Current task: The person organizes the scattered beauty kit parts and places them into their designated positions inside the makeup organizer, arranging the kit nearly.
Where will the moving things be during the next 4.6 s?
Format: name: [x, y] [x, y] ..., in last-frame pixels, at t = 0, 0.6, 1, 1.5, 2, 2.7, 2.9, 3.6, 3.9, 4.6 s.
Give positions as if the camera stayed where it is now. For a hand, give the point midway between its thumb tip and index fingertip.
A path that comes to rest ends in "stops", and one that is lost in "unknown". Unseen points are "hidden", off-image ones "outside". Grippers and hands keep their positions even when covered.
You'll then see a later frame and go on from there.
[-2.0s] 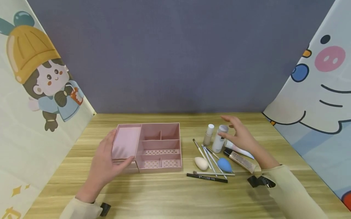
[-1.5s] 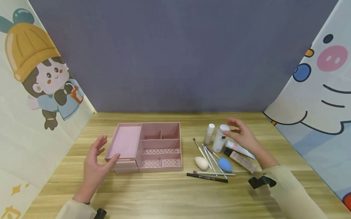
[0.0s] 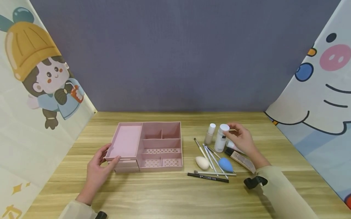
white bottle with dark label: [222, 138] [219, 134] [216, 131] [208, 126] [196, 122] [177, 118] [172, 118] [158, 119] [153, 119] [148, 125]
right hand: [228, 130] [225, 124] [223, 120] [214, 114] [201, 110] [181, 106] [176, 106] [160, 107] [155, 109] [147, 118]

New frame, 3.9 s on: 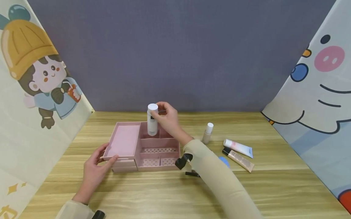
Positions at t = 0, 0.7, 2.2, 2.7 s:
white bottle with dark label: [152, 120] [147, 126] [143, 129] [144, 128]
right hand: [154, 109] [146, 118] [143, 124] [144, 123]

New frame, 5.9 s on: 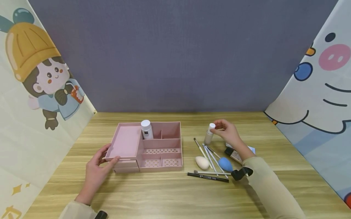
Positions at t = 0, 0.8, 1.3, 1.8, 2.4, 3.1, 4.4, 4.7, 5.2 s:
small frosted bottle with white cap: [210, 134] [210, 132] [207, 125] [202, 119] [192, 113] [176, 114] [158, 128] [157, 131] [157, 133]
right hand: [215, 127] [214, 126] [212, 118] [206, 111] [195, 105] [179, 105] [159, 122] [158, 126] [157, 130]

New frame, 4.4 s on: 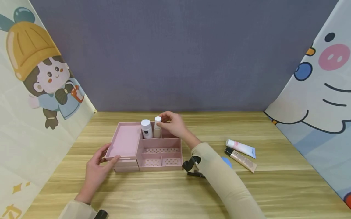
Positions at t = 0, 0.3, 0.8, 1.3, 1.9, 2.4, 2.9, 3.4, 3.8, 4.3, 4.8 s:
right hand: [158, 121] [158, 126] [157, 130] [158, 129] [164, 122] [178, 117] [196, 116] [211, 120] [225, 124] [235, 133] [246, 141]

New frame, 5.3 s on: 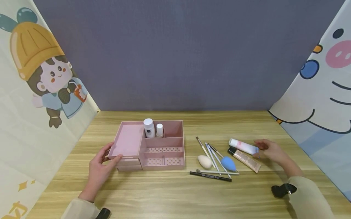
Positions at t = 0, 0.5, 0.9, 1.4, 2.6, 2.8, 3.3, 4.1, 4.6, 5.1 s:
white, pink and blue cosmetic tube: [244, 147] [245, 147] [245, 148] [244, 148] [237, 137] [236, 136] [233, 135] [221, 123] [210, 119] [198, 116]
right hand: [256, 149] [258, 153] [259, 154] [259, 152] [252, 131] [248, 128] [243, 127] [230, 113] [218, 108] [205, 105]

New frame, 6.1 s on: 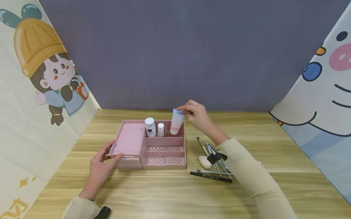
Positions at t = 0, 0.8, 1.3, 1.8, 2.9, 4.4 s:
white, pink and blue cosmetic tube: [177, 121] [172, 129] stops
right hand: [182, 111] [175, 122] [172, 126] [171, 126] [194, 119] [242, 137]

